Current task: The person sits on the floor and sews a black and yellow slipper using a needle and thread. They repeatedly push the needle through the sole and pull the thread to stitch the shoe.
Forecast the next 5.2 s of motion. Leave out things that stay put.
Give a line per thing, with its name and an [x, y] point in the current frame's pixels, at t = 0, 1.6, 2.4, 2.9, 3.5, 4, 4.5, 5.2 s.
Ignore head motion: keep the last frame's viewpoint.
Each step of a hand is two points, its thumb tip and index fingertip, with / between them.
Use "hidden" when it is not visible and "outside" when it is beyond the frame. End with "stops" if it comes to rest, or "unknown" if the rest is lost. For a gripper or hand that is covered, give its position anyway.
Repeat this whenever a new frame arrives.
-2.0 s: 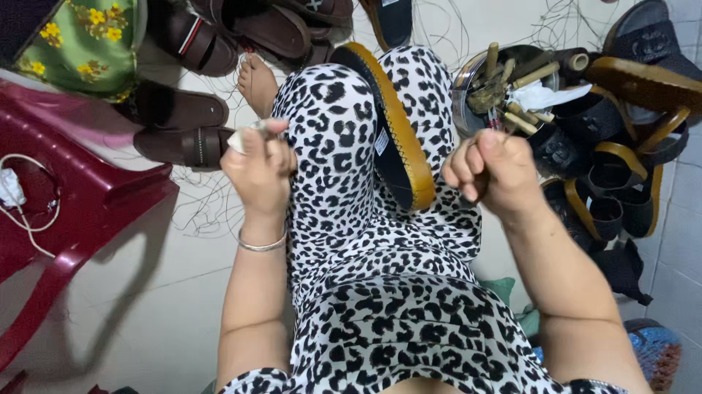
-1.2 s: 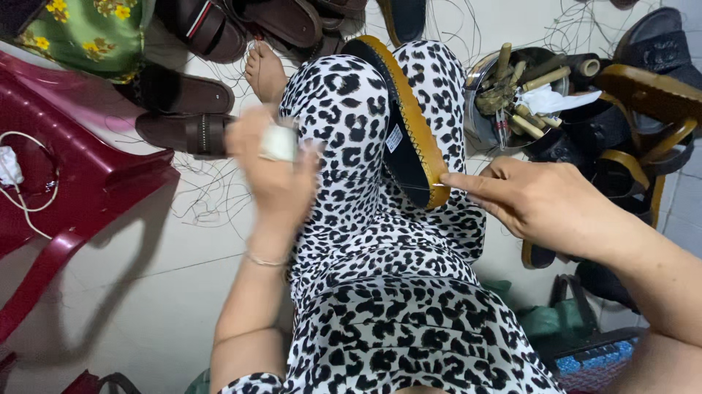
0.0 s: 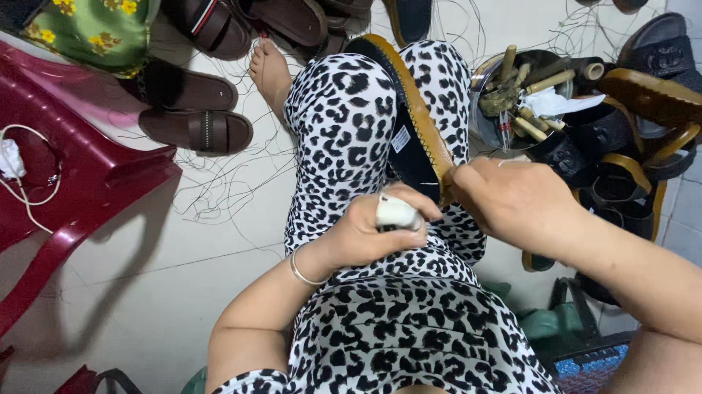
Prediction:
black slipper with yellow sole: [411, 120] [411, 120] [411, 120] [411, 120] [421, 112] [419, 117] [420, 113] [419, 108]
sewing awl needle: [452, 188] hidden [483, 141] [475, 158] [466, 177] [479, 176] [450, 210] [448, 202]
black sewing thread: hidden hidden [450, 167] [305, 187] [286, 177] hidden hidden hidden
left hand: [427, 239]/[435, 218] [404, 235]/[381, 246] [273, 124]/[312, 126] [240, 173]/[281, 193] [248, 165]/[269, 173] [412, 223]/[389, 150] [438, 230]/[422, 155] [444, 219]/[422, 147]

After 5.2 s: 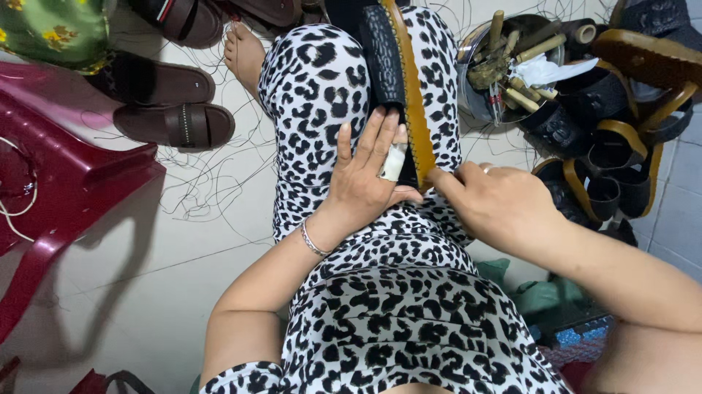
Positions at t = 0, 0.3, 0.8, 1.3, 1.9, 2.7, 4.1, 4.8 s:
sewing awl needle: [434, 184] [428, 187] [435, 185] [481, 169] [407, 198] [486, 206] [441, 181] [428, 178]
left hand: [431, 201]/[404, 127] [406, 201]/[394, 181] [411, 206]/[418, 188] [411, 193]/[390, 189] [388, 187]/[399, 178] [209, 111]/[248, 109] [428, 204]/[404, 136] [412, 194]/[401, 164]
right hand: [467, 196]/[438, 172] [434, 193]/[448, 187] [456, 199]/[437, 182] [469, 175]/[456, 201] [430, 194]/[421, 187] [465, 203]/[449, 215] [490, 200]/[436, 177] [434, 180]/[434, 162]

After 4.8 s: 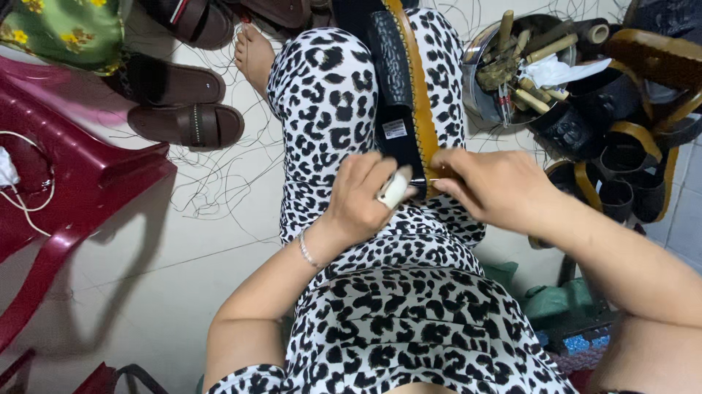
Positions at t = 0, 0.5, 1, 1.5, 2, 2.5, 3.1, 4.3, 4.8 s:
sewing awl needle: [434, 180] [444, 177] [467, 188] [419, 200] [451, 167] [488, 131] [493, 150] [434, 176] [433, 177]
left hand: [418, 195]/[407, 165] [417, 198]/[419, 189] [414, 181]/[415, 156] [399, 211]/[415, 191] [330, 188]/[356, 181] [226, 101]/[266, 100] [209, 143]/[206, 159] [419, 199]/[405, 158] [407, 186]/[409, 176]
right hand: [441, 182]/[441, 163] [460, 193]/[442, 173] [464, 192]/[464, 213] [419, 199]/[417, 196] [504, 135]/[500, 110] [496, 130]/[487, 171] [492, 173]/[477, 126] [435, 180]/[447, 170] [440, 179]/[445, 174]

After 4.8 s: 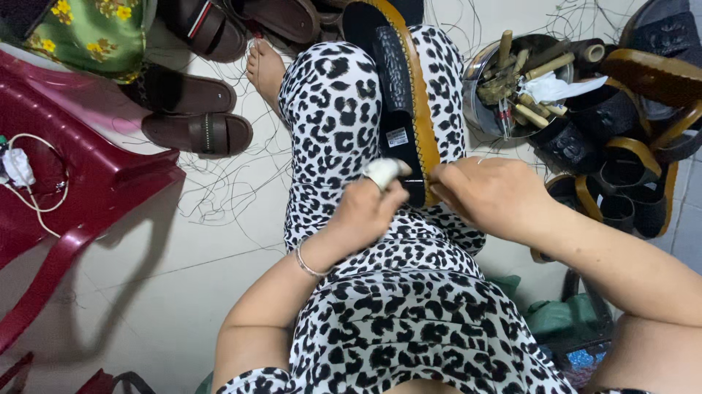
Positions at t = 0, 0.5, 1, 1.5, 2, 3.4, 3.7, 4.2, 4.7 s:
black slipper with yellow sole: [404, 101] [403, 100] [389, 97] [388, 95] [386, 96] [381, 93] [372, 92] [365, 101] [370, 105]
sewing awl needle: [432, 182] [505, 169] [480, 174] [658, 214] [669, 204] hidden [453, 166] [387, 188] [384, 196]
black sewing thread: hidden [472, 173] [437, 177] [494, 184] [496, 188] [501, 192] hidden hidden hidden
left hand: [407, 190]/[409, 180] [413, 179]/[414, 159] [436, 198]/[400, 126] [417, 195]/[409, 154] [405, 172]/[405, 159] [190, 141]/[181, 135] [401, 222]/[357, 218] [377, 205]/[345, 217] [382, 211]/[351, 217]
right hand: [439, 183]/[444, 179] [554, 197]/[498, 163] [482, 167]/[467, 187] [688, 217]/[637, 214] [658, 208]/[610, 210] unknown

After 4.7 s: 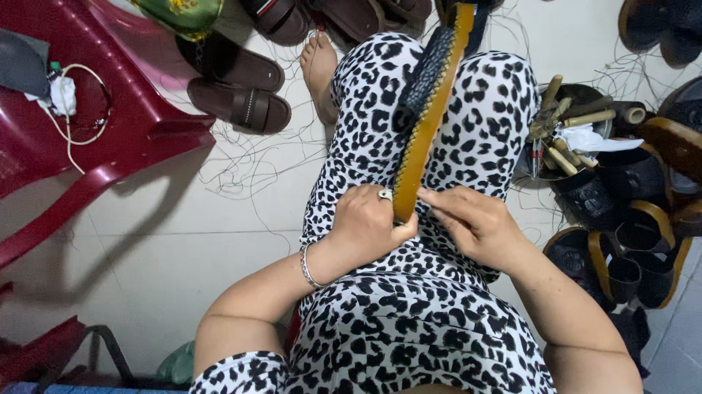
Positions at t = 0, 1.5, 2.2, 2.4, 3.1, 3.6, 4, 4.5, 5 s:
sewing awl needle: [426, 200] [434, 201] [432, 200] [438, 206] [445, 211] [456, 210] [601, 238] [532, 226] [462, 214]
left hand: [415, 216]/[382, 216] [381, 213]/[385, 219] [405, 213]/[407, 194] [402, 213]/[408, 198] [427, 223]/[412, 154] [438, 222]/[408, 156] [420, 220]/[408, 160] [434, 220]/[406, 154] [423, 207]/[412, 152]
right hand: [434, 207]/[417, 193] [430, 211]/[433, 180] [429, 208]/[426, 177] [444, 216]/[431, 187] [465, 233]/[450, 194] [461, 208]/[454, 181] [596, 246]/[564, 235] [640, 247]/[612, 220] [476, 219]/[444, 228]

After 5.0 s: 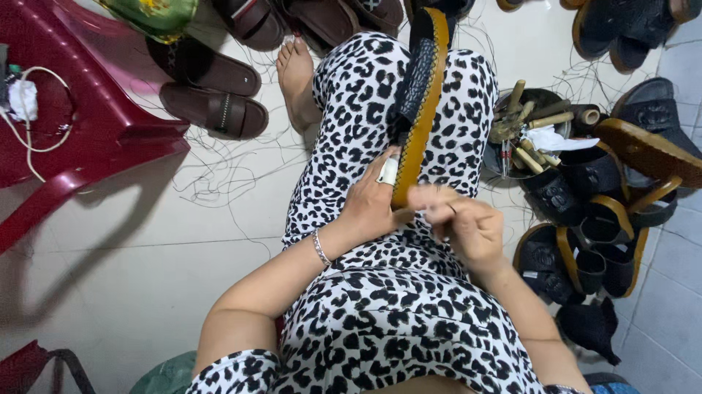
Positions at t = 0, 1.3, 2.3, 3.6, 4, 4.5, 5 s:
black slipper with yellow sole: [419, 107] [492, 123] [449, 116] [437, 143] [464, 175] [454, 156] [455, 156]
sewing awl needle: [450, 210] hidden hidden [512, 167] [484, 176] [480, 179] [471, 176]
left hand: [409, 205]/[398, 152] [437, 214]/[438, 199] [360, 188]/[345, 195] [448, 182]/[451, 93] [468, 209]/[473, 147] [461, 199]/[473, 116] [464, 199]/[474, 117]
right hand: [463, 214]/[432, 225] [550, 108]/[569, 79] [473, 128]/[501, 95] [511, 180]/[515, 134] [505, 194]/[486, 170] [502, 196]/[482, 171] [498, 192]/[477, 174]

